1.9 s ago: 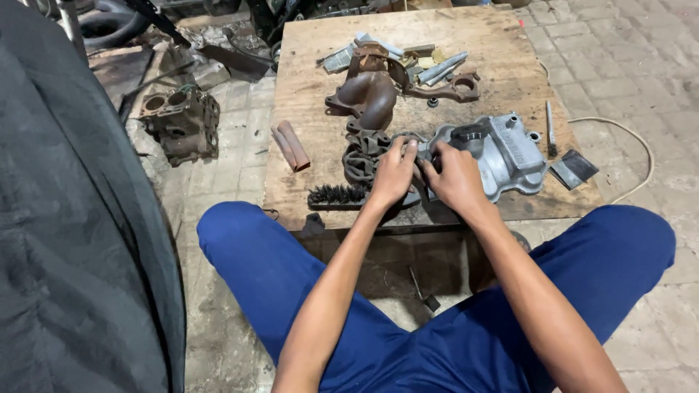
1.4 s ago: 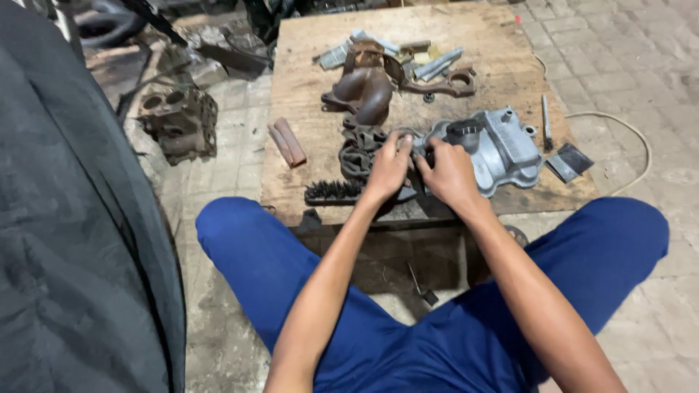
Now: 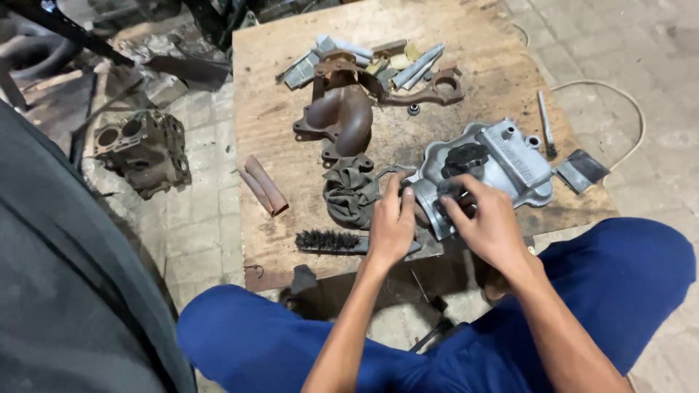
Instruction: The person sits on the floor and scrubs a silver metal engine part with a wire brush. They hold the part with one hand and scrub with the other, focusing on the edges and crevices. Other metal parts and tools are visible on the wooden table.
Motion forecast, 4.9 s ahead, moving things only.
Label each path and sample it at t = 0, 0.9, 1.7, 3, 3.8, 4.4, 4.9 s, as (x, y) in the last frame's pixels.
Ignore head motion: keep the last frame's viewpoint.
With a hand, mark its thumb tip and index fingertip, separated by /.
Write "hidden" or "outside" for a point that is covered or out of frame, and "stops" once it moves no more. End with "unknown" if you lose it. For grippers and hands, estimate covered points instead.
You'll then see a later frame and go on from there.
silver metal valve cover with black cap: (481, 175) (496, 258) (469, 118) (493, 130) (483, 129) stops
small dark piece of sandpaper: (451, 191) (520, 317) (481, 131) (456, 144) (449, 151) (442, 147) (442, 146)
left hand: (405, 193)/(407, 173) (436, 295)/(440, 278) (410, 136)/(419, 125) (432, 184)/(441, 167) (436, 179)/(435, 169) (437, 182)/(431, 176) (437, 186)/(432, 174)
right hand: (449, 202)/(447, 188) (507, 324)/(507, 318) (476, 134)/(478, 131) (458, 155)/(450, 151) (450, 160)/(448, 150) (442, 155)/(440, 149) (441, 156)/(444, 148)

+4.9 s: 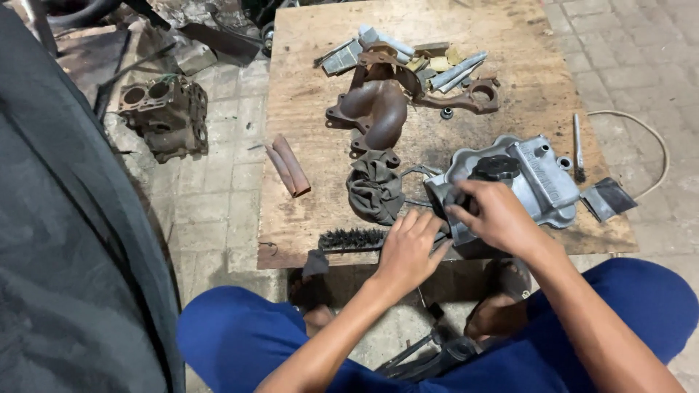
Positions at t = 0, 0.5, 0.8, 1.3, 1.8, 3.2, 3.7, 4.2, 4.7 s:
right hand: (453, 209)/(456, 200) (449, 203)/(453, 198) (457, 218)/(457, 206) (455, 218)/(453, 201) (447, 202)/(443, 193) (459, 217)/(456, 196) (445, 207)/(443, 190) (449, 203)/(448, 188) (455, 215)/(451, 198)

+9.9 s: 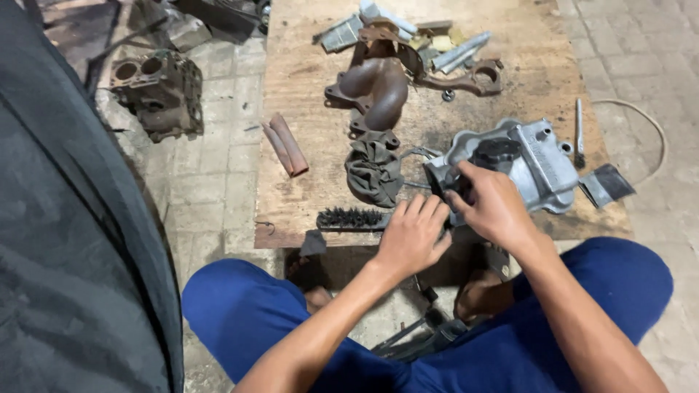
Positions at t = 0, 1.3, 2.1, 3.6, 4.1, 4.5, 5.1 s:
small dark piece of sandpaper: (454, 181) (450, 177) (457, 184) (471, 169) (470, 198) stops
right hand: (455, 194)/(458, 181) (449, 190)/(450, 175) (465, 200)/(457, 180) (465, 186)/(465, 164) (469, 211)/(472, 207) (465, 210)/(468, 208) (465, 202)/(470, 206)

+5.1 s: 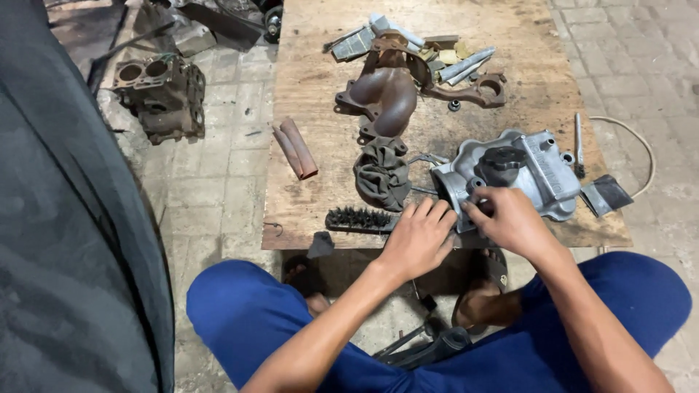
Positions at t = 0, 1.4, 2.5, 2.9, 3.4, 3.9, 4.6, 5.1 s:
small dark piece of sandpaper: (473, 201) (475, 191) (465, 196) (468, 201) (463, 190) (463, 190) (470, 198) (464, 197)
right hand: (469, 209)/(474, 212) (473, 202)/(477, 203) (463, 203)/(465, 206) (465, 208)/(469, 210) (460, 197)/(463, 200) (461, 198)/(462, 200) (465, 206)/(466, 207) (465, 207)/(464, 205)

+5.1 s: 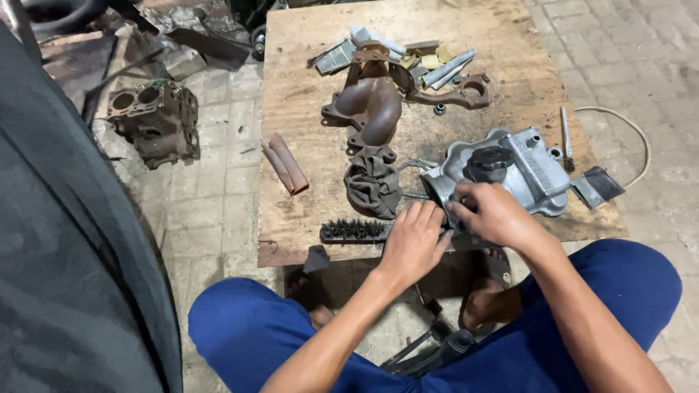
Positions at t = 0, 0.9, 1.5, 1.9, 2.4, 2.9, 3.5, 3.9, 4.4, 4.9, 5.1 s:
right hand: (456, 209)/(456, 207) (451, 197)/(452, 196) (451, 204)/(453, 204) (447, 197)/(449, 196) (448, 198)/(449, 196) (449, 201)/(449, 201) (456, 207)/(455, 208) (450, 198)/(452, 202) (453, 202)/(454, 200) (451, 204)/(455, 207) (456, 208)/(460, 210)

